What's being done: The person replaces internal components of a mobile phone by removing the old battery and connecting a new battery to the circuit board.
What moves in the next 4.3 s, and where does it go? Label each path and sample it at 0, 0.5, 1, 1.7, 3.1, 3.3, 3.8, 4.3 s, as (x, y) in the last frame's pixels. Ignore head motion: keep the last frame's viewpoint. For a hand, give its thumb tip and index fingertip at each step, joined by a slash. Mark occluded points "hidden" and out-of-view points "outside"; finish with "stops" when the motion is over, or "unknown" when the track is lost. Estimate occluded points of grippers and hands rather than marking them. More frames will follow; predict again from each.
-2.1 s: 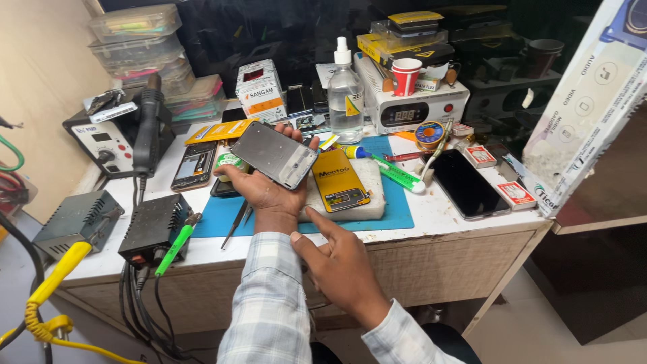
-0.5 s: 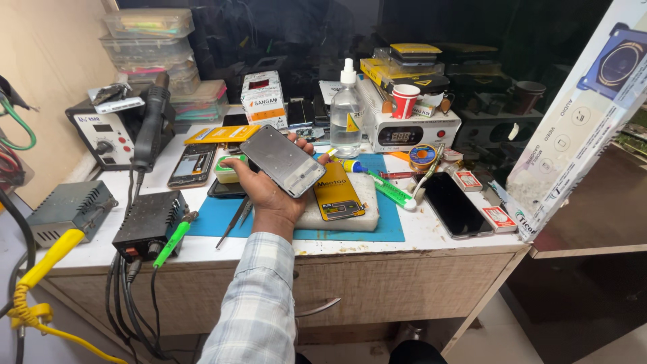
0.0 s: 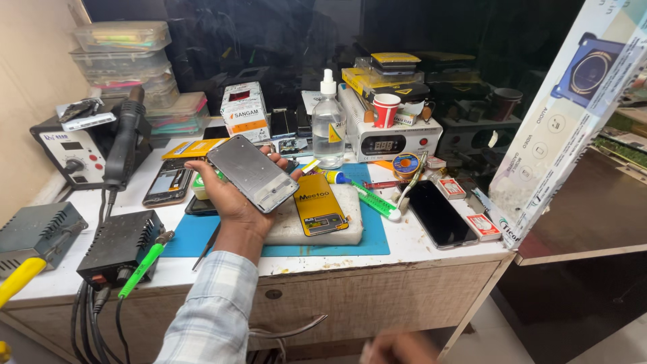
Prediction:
small thin white card: hidden hidden (378, 197) (278, 259) (278, 261) (275, 258) (273, 262) (276, 272)
right hand: (383, 322)/(388, 318) (387, 178)/(393, 178) (385, 198)/(380, 189) (281, 253)/(285, 246) (277, 251)/(282, 243) (276, 250)/(278, 241) (270, 254)/(274, 246) (276, 257)/(276, 249)

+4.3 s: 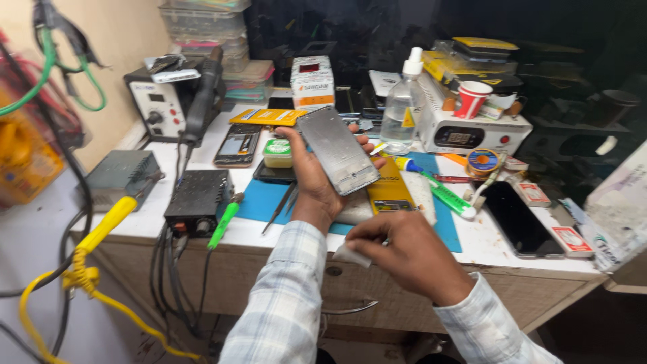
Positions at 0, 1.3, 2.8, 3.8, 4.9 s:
opened phone chassis with battery: (337, 150) (341, 146) (319, 147) (325, 148) (330, 148)
yellow-backed Meetoo replacement screen: (389, 189) (389, 189) (382, 180) (412, 152) (441, 153)
left hand: (275, 133)/(351, 125) (278, 128)/(354, 123) (256, 141)/(331, 119) (259, 140)/(337, 120) (275, 144)/(333, 127)
right hand: (357, 239)/(354, 231) (421, 128)/(424, 123) (366, 172)/(390, 154) (436, 183)/(403, 130) (479, 136)/(415, 131)

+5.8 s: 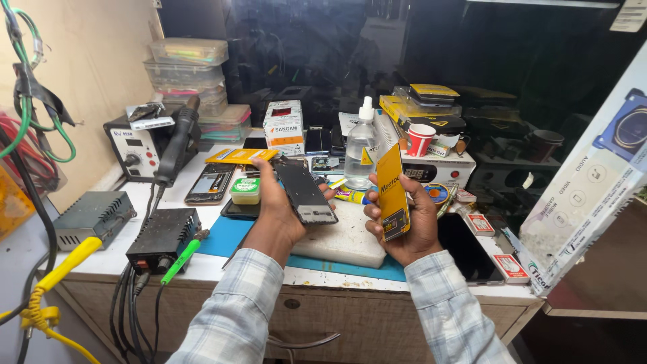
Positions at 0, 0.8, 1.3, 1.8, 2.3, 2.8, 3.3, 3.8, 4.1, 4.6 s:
opened phone chassis with battery: (304, 192) (319, 211) (319, 211) (324, 210) (322, 195) (328, 200) (309, 198) (306, 199) stops
yellow-backed Meetoo replacement screen: (392, 192) (397, 193) (394, 195) (395, 195) (386, 183) (356, 170) (330, 177) (324, 182) (322, 184) (320, 187)
left hand: (255, 163)/(303, 170) outside/(325, 82) (315, 181)/(287, 191) (330, 199)/(295, 187) (320, 182)/(309, 178) (303, 160)/(320, 169) (285, 159)/(307, 166) (284, 159)/(307, 168) (282, 160)/(306, 168) (277, 161)/(304, 167)
right hand: (408, 176)/(371, 178) (411, 175)/(376, 176) (406, 177)/(374, 179) (406, 176)/(379, 176) (390, 186)/(382, 176) (364, 175)/(357, 155) (341, 188)/(348, 158) (333, 194)/(337, 165) (332, 196)/(335, 167) (328, 199)/(333, 169)

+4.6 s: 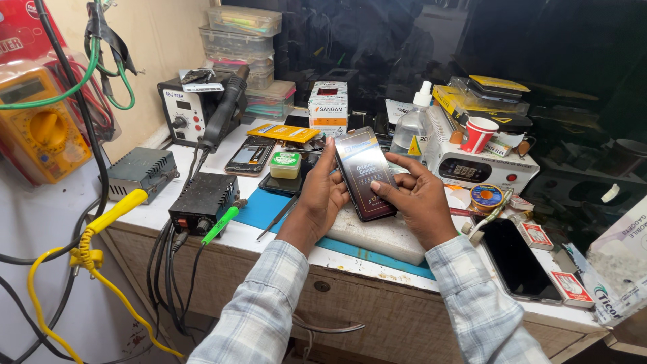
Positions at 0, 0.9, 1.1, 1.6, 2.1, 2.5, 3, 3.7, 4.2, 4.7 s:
yellow-backed Meetoo replacement screen: (368, 174) (366, 175) (366, 175) (366, 175) (364, 177) (364, 176) (362, 174) (362, 173) (359, 173) (354, 172)
left hand: (328, 141)/(351, 151) (326, 151)/(351, 155) (326, 152)/(351, 156) (338, 162)/(354, 156) (338, 164)/(350, 153) (337, 163)/(351, 154) (333, 161)/(348, 151) (332, 161)/(347, 153) (348, 154)/(351, 150) (357, 165)/(349, 152)

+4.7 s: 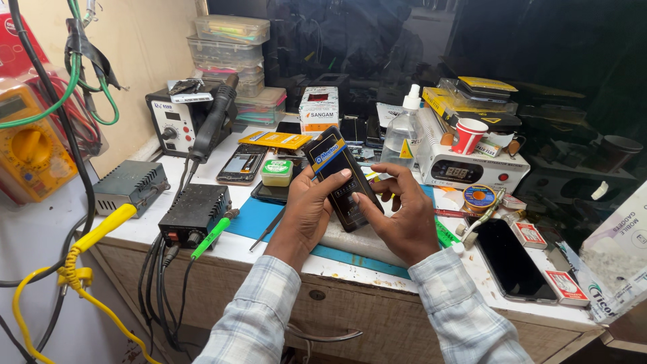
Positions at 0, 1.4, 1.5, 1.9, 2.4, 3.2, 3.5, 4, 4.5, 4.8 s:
opened phone chassis with battery: hidden (389, 191) (387, 203) (373, 211) stops
left hand: (346, 173)/(338, 159) (328, 168)/(328, 168) (333, 173)/(327, 163) (337, 155)/(351, 168) (343, 165)/(350, 173) (351, 174)/(358, 170) (345, 156)/(356, 168) (354, 174)/(359, 172) (351, 176)/(356, 170) (353, 170)/(356, 169)
right hand: (356, 200)/(376, 169) (390, 160)/(377, 165) (385, 171)/(374, 173) (368, 187)/(360, 184) (368, 189)/(360, 186) (373, 185)/(365, 181) (370, 186)/(363, 182) (369, 187)/(361, 185) stops

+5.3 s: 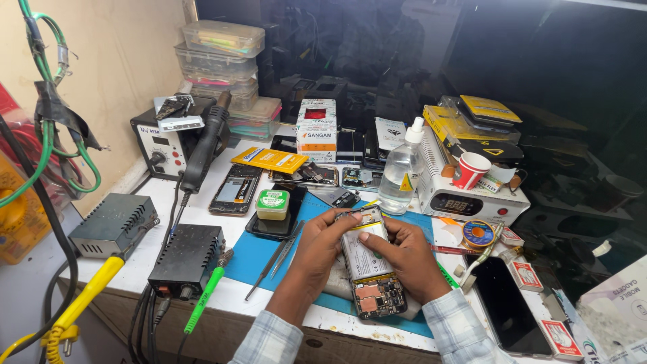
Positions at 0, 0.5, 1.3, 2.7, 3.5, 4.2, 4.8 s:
opened phone chassis with battery: (371, 261) (370, 250) (359, 242) (311, 221) (318, 230) (334, 263) (328, 255)
left hand: (357, 218)/(361, 215) (371, 238)/(375, 231) (356, 228)/(359, 219) (302, 208)/(312, 202) (306, 212)/(320, 201) (330, 248)/(344, 241) (317, 245)/(328, 231)
right hand: (364, 238)/(357, 230) (376, 225)/(367, 220) (451, 204)/(404, 198) (441, 217)/(431, 221) (486, 224)/(475, 228) (415, 218)/(415, 220) (306, 162)/(295, 153)

